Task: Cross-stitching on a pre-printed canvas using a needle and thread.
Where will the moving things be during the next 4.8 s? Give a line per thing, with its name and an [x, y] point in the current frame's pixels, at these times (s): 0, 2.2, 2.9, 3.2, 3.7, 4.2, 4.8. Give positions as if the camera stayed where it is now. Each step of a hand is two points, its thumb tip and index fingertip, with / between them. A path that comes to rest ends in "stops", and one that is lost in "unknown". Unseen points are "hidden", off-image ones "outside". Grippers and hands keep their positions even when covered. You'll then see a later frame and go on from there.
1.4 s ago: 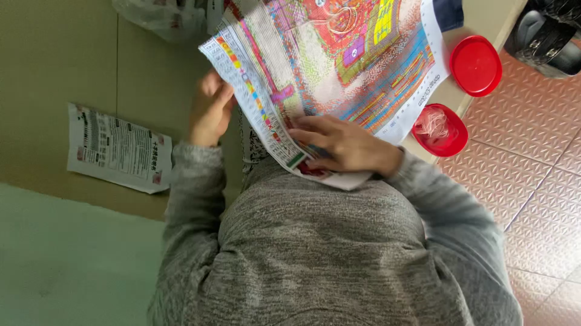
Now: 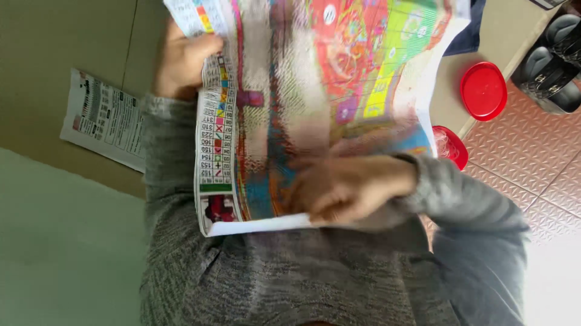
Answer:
colorful printed cross-stitch canvas: [318, 81] [339, 78] [353, 70] [348, 74] [340, 79] [332, 79] [331, 80]
needle with pale pink thread: hidden [322, 73] [302, 96] [369, 153] [512, 264] [420, 175] [322, 80]
left hand: [216, 41]/[216, 41] [299, 87]/[286, 60] [299, 79]/[294, 71] [293, 81]/[288, 80] [304, 81]/[289, 98] [308, 93]/[298, 107] [300, 103]/[309, 80]
right hand: [317, 226]/[329, 224] [333, 74]/[334, 64] [304, 106]/[306, 104] [395, 174]/[394, 175] [519, 287]/[511, 293] [412, 123]/[417, 123] [334, 89]/[329, 83]

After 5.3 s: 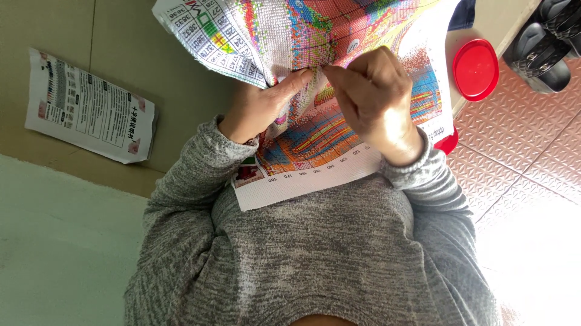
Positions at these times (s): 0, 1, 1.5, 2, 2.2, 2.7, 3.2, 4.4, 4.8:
needle with pale pink thread: [319, 66] [316, 69] [321, 72] [326, 76] [329, 78] [316, 66] [318, 69] [311, 80] [314, 72]
left hand: [302, 90]/[296, 81] [298, 84]/[306, 69] [299, 77]/[288, 44] [291, 79]/[305, 63] [299, 82]/[299, 79] [292, 88]/[305, 64] [302, 85]/[302, 74] [306, 81]/[296, 68] [291, 83]/[306, 63]
right hand: [333, 74]/[328, 71] [324, 65]/[327, 64] [332, 77]/[329, 74] unknown

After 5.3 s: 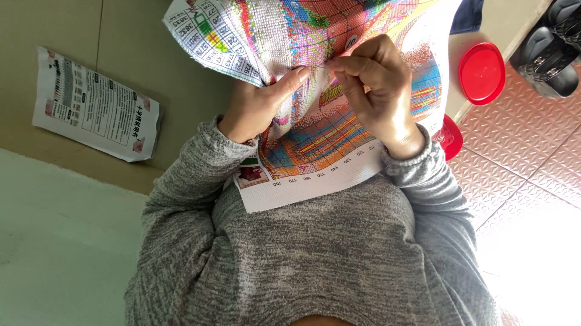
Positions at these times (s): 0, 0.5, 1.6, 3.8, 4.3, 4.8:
left hand: [303, 88]/[307, 73] [301, 88]/[304, 71] [282, 78]/[299, 57] [295, 84]/[309, 70] [296, 90]/[310, 76] [306, 85]/[300, 73]
right hand: [336, 68]/[329, 67] [338, 71]/[327, 65] [337, 55]/[331, 59] unknown

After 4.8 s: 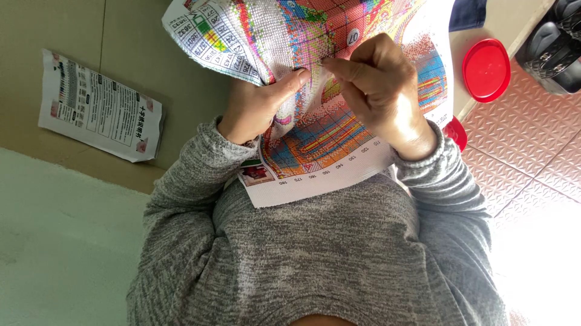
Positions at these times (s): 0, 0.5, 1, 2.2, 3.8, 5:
needle with pale pink thread: [319, 63] [320, 61] [324, 62] [327, 60] [557, 62] [324, 61]
left hand: [305, 84]/[299, 73] [299, 88]/[304, 76] [308, 78]/[295, 92] [315, 75]/[310, 60] [308, 77]/[305, 78] [307, 89]/[306, 73]
right hand: [338, 69]/[328, 64] [337, 76]/[326, 66] [338, 62]/[337, 60] [334, 57]/[337, 56] outside [346, 72]/[333, 63]

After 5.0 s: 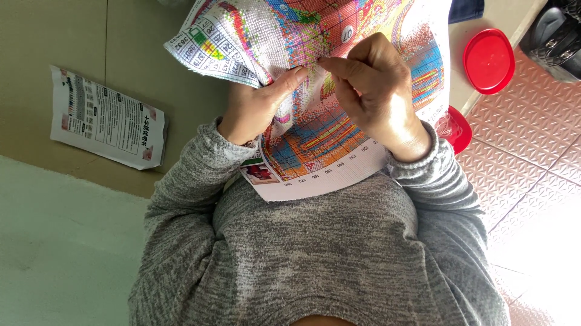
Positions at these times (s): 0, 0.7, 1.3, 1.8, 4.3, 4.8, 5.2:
needle with pale pink thread: [314, 62] [315, 64] [323, 59] [317, 65] hidden [314, 76] [316, 73]
left hand: [301, 90]/[298, 74] [304, 76]/[296, 60] [275, 87]/[301, 64] [296, 95]/[306, 71] [298, 90]/[311, 76] [300, 95]/[309, 81] [290, 94]/[308, 79]
right hand: [337, 71]/[323, 62] [327, 63]/[324, 62] [337, 54]/[328, 55] [331, 54]/[325, 58] outside [328, 81]/[324, 77] [341, 82]/[324, 71]

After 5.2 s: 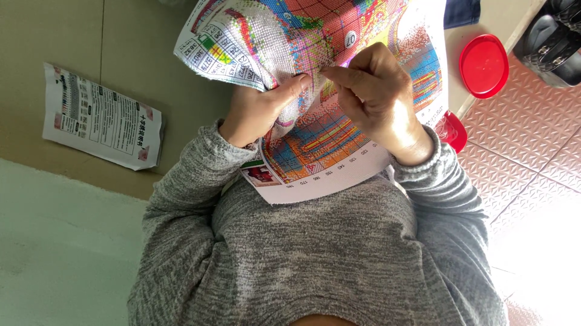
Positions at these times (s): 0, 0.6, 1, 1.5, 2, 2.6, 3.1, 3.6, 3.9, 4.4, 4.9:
left hand: [291, 93]/[309, 78] [304, 84]/[306, 77] [305, 85]/[305, 73] [294, 88]/[307, 68] [307, 84]/[305, 76] [305, 81]/[297, 69] [300, 83]/[303, 74] [291, 86]/[307, 71] [272, 77]/[293, 56] [300, 85]/[303, 75] [303, 74]/[302, 69]
right hand: [342, 82]/[326, 71] [334, 62]/[330, 63] [331, 59]/[328, 63] [335, 64]/[330, 65] [329, 59]/[327, 64] [308, 80]/[311, 70] outside/[556, 37] [334, 67]/[326, 62] [333, 70]/[327, 64] [328, 61]/[329, 61] [330, 57]/[327, 59]

